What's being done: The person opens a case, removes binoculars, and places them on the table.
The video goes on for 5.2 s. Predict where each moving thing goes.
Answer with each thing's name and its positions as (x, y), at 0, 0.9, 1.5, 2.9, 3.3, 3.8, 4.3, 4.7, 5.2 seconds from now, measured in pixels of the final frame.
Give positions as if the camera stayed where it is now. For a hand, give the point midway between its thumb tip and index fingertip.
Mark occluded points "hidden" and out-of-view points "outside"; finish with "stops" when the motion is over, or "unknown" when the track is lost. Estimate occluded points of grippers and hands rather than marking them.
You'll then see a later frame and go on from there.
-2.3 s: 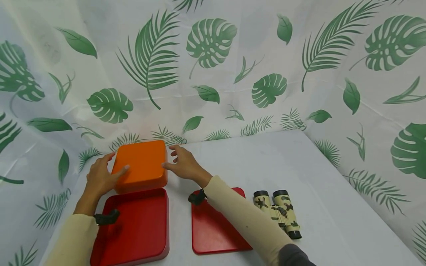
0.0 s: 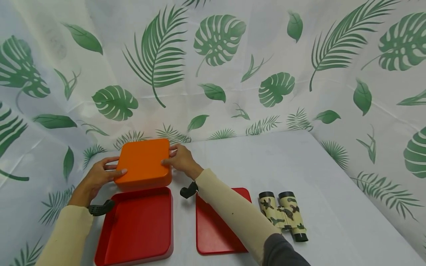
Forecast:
orange square case lid: (143, 160) (143, 160) (143, 160) (142, 161) (142, 161) (142, 162) (141, 160) (143, 157) (153, 153)
right hand: (174, 156) (174, 156) (174, 157) (174, 156) (174, 157) (174, 157) (174, 156) (177, 152) (187, 149)

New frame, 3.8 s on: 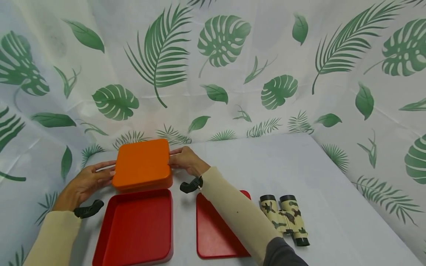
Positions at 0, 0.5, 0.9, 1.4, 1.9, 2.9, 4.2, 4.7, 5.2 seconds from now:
orange square case lid: (142, 163) (142, 161) (143, 158) (154, 154) (164, 152) (186, 150) (206, 152) (210, 154) (213, 156)
left hand: (126, 165) (126, 163) (126, 160) (134, 156) (145, 153) (168, 150) (189, 153) (193, 156) (196, 158)
right hand: (175, 158) (175, 157) (178, 153) (188, 151) (198, 150) (219, 148) (238, 151) (241, 153) (244, 155)

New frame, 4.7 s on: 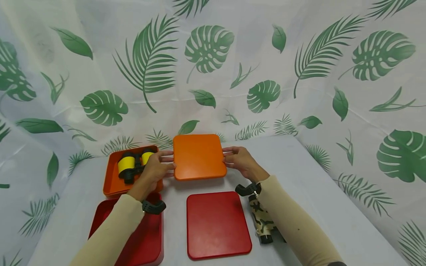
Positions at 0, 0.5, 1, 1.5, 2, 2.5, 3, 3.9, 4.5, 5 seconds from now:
orange square case lid: (199, 156) (202, 159) (207, 161) (207, 162) (207, 165) stops
left hand: (182, 159) (185, 161) (191, 163) (192, 164) (192, 167) (192, 168) (192, 170) (193, 169) (196, 165) (197, 164)
right hand: (229, 154) (232, 156) (236, 158) (236, 160) (236, 163) (236, 163) (235, 165) (234, 165) (232, 159) (226, 156)

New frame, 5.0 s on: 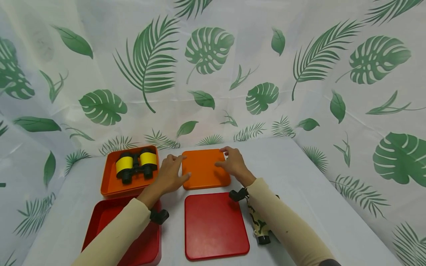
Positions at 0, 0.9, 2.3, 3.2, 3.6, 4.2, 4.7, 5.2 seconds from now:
left hand: (196, 164) (180, 163) (155, 163) (138, 166) (135, 167) stops
right hand: (225, 157) (208, 155) (186, 156) (171, 159) (165, 160) (157, 161) (154, 162) (153, 163)

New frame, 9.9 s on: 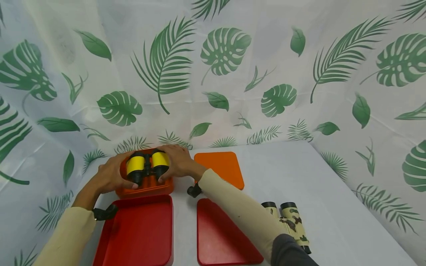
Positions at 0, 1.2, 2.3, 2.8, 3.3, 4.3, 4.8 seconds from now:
yellow and black binoculars: (147, 166) (168, 163) (195, 163) (206, 164) (215, 165) (231, 166) (238, 167)
left hand: (145, 168) (165, 164) (191, 163) (202, 164) (211, 165) (228, 165) (236, 166)
right hand: (165, 163) (187, 161) (215, 163) (225, 165) (235, 166) (250, 167) unknown

